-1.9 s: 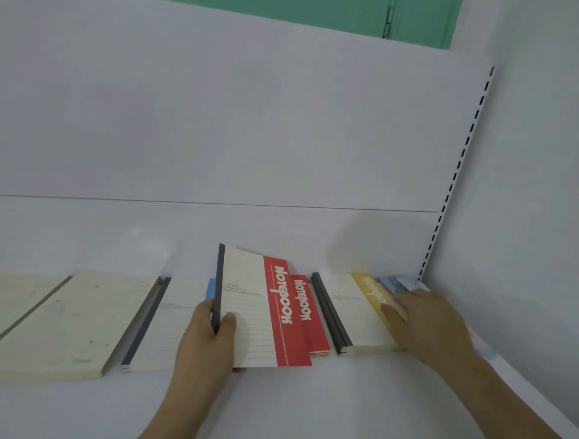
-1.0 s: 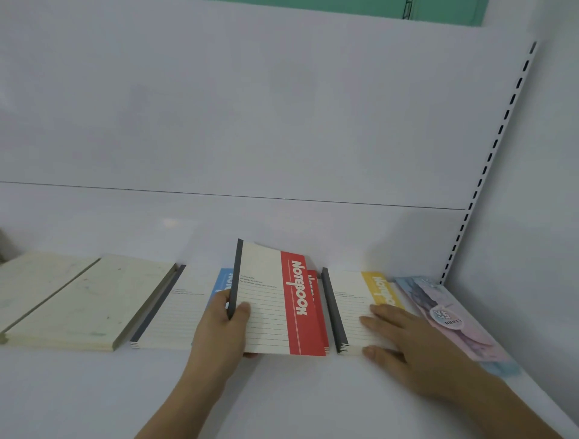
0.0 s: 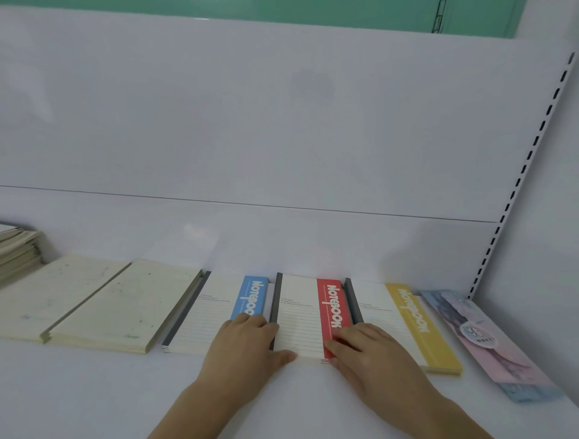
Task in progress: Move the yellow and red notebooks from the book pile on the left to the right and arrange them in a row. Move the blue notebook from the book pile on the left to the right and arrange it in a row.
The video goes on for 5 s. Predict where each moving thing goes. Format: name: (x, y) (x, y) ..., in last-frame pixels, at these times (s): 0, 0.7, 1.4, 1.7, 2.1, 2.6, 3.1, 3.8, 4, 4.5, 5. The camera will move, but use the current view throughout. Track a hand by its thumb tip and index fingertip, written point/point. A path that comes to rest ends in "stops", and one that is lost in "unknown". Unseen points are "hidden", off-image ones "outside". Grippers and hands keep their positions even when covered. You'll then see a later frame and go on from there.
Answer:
blue-striped notebook: hidden hidden hidden hidden outside outside outside outside outside outside (176, 338)
left hand: (298, 346)/(272, 340) (225, 331)/(219, 318) outside outside outside outside outside outside outside outside (131, 414)/(157, 308)
right hand: (335, 359)/(329, 346) (273, 362)/(276, 332) outside outside outside outside outside outside outside outside (157, 414)/(223, 370)

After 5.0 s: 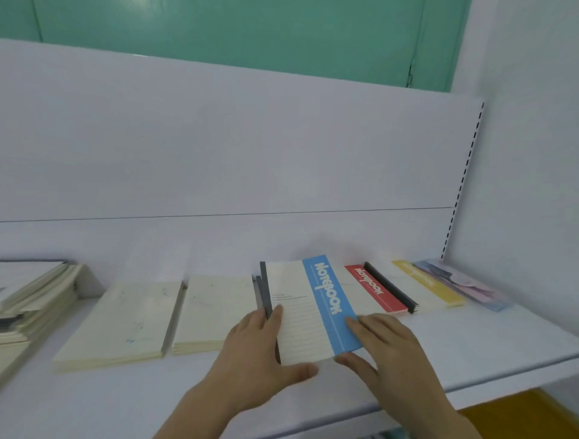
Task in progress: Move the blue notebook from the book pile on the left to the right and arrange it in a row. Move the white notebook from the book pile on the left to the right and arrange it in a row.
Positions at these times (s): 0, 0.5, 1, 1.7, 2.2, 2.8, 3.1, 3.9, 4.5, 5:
blue-striped notebook: (309, 310) (298, 301) (296, 301) (301, 297) stops
left hand: (316, 359)/(279, 296) (294, 329)/(271, 318) (296, 325)/(275, 308) (247, 324)/(228, 305) outside outside outside outside outside outside
right hand: (342, 349)/(352, 322) (323, 320)/(327, 307) (322, 317)/(323, 314) (287, 328)/(280, 294) outside/(34, 376) outside outside outside outside outside

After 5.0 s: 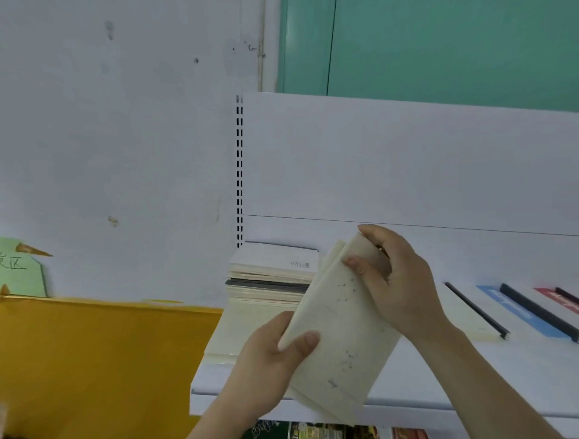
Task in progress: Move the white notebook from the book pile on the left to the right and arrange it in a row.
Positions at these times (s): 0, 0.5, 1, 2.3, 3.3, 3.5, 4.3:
cream-white patterned notebook: (342, 328) (386, 324) (452, 325) (449, 303) stops
cream-white patterned notebook: (242, 328) (242, 328) (242, 328) (242, 328) (242, 328) (242, 328) (277, 331)
left hand: (318, 326)/(315, 321) (361, 334)/(360, 320) (422, 314)/(403, 293) (462, 325)/(417, 289) (421, 302)/(404, 291) (377, 306)/(368, 304) (261, 342)/(245, 314)
right hand: (350, 256)/(357, 227) (415, 338)/(414, 320) (483, 334)/(495, 299) (478, 325)/(467, 294) (450, 309)/(426, 294) (403, 323)/(384, 300) (304, 339)/(304, 344)

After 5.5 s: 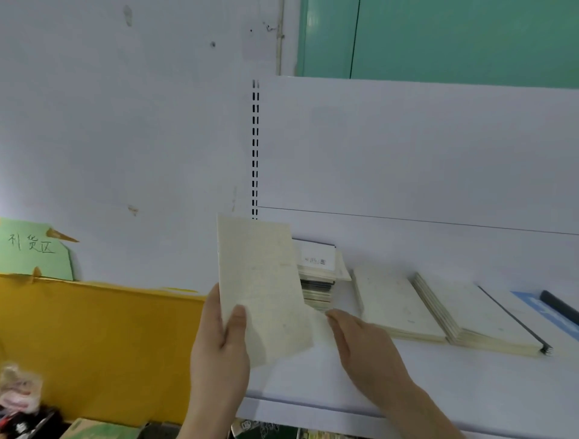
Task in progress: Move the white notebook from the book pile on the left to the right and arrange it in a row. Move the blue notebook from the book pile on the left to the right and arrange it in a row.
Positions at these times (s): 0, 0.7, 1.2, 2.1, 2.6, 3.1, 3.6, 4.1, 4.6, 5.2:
cream-white patterned notebook: (262, 288) (306, 292) (320, 275) hidden hidden hidden hidden hidden hidden hidden
cream-white patterned notebook: (318, 328) (344, 285) (373, 315) (395, 301) (394, 300) (393, 300) (385, 304) stops
blue-striped notebook: (312, 255) (312, 255) (312, 255) (312, 255) (312, 255) (312, 255) (312, 255) (298, 250) (319, 227) (264, 254)
left hand: (239, 301)/(234, 276) (301, 301)/(299, 276) (339, 307)/(340, 288) (370, 295)/(361, 295) (404, 330)/(377, 283) (400, 328)/(371, 281) (315, 281)/(304, 262) (298, 272)/(289, 252) (306, 254)/(305, 244) (253, 277)/(245, 263)
right hand: (333, 319)/(326, 315) (357, 331)/(354, 323) (372, 378)/(386, 326) (426, 327)/(419, 300) (421, 330)/(422, 323) (420, 329)/(418, 317) (345, 272)/(347, 247) (329, 256)/(342, 268) (376, 242)/(363, 253) (330, 246)/(332, 256)

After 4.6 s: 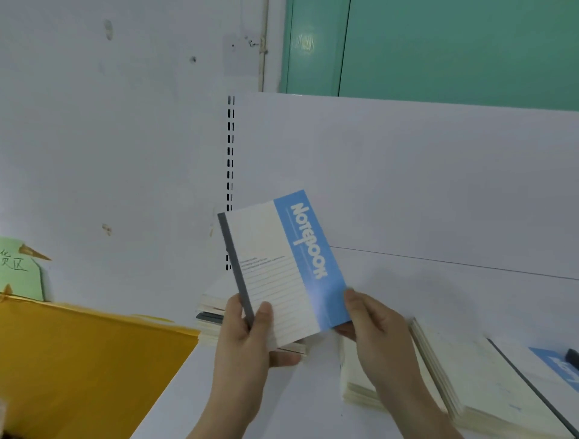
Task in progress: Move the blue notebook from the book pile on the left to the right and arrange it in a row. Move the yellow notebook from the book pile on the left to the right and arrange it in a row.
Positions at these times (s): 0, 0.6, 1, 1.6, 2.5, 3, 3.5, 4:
blue-striped notebook: (285, 267) (225, 295) (253, 295) hidden hidden hidden hidden hidden
blue-striped notebook: hidden (289, 296) (320, 273) (467, 355) (547, 386) (521, 391) (511, 389) (507, 386)
left hand: (265, 301)/(264, 288) (197, 327)/(191, 308) (235, 320)/(232, 298) (455, 373)/(469, 356) outside outside/(548, 399) outside/(545, 401) outside/(550, 398)
right hand: (351, 291)/(335, 303) (300, 289)/(304, 301) (374, 291)/(359, 315) outside outside outside outside outside

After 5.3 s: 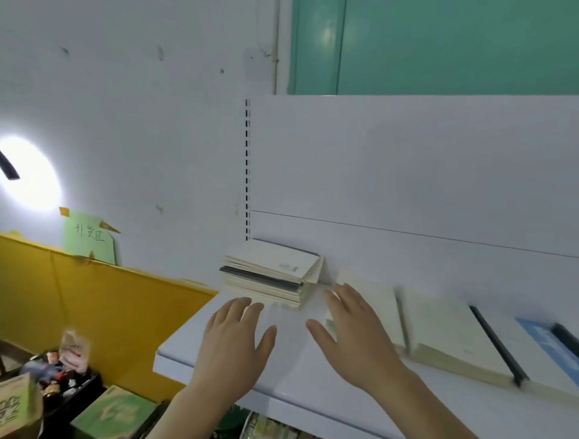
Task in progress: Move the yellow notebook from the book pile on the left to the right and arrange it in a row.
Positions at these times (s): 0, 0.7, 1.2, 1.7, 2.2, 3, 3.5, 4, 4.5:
yellow-striped notebook: (273, 258) (277, 260) (283, 246) (242, 252) (243, 254) (303, 277) hidden hidden hidden
yellow-striped notebook: hidden hidden hidden (279, 254) (286, 230) (314, 282) (561, 399) outside outside
left hand: (276, 319)/(265, 294) (261, 277)/(256, 262) (239, 248)/(238, 242) (193, 257)/(191, 241) (195, 260)/(193, 245) (275, 282)/(284, 270) (489, 390)/(484, 336) outside outside
right hand: (311, 315)/(324, 282) (300, 270)/(293, 270) (293, 242)/(278, 251) (272, 270)/(279, 265) (307, 239)/(306, 248) (353, 312)/(341, 309) outside outside outside

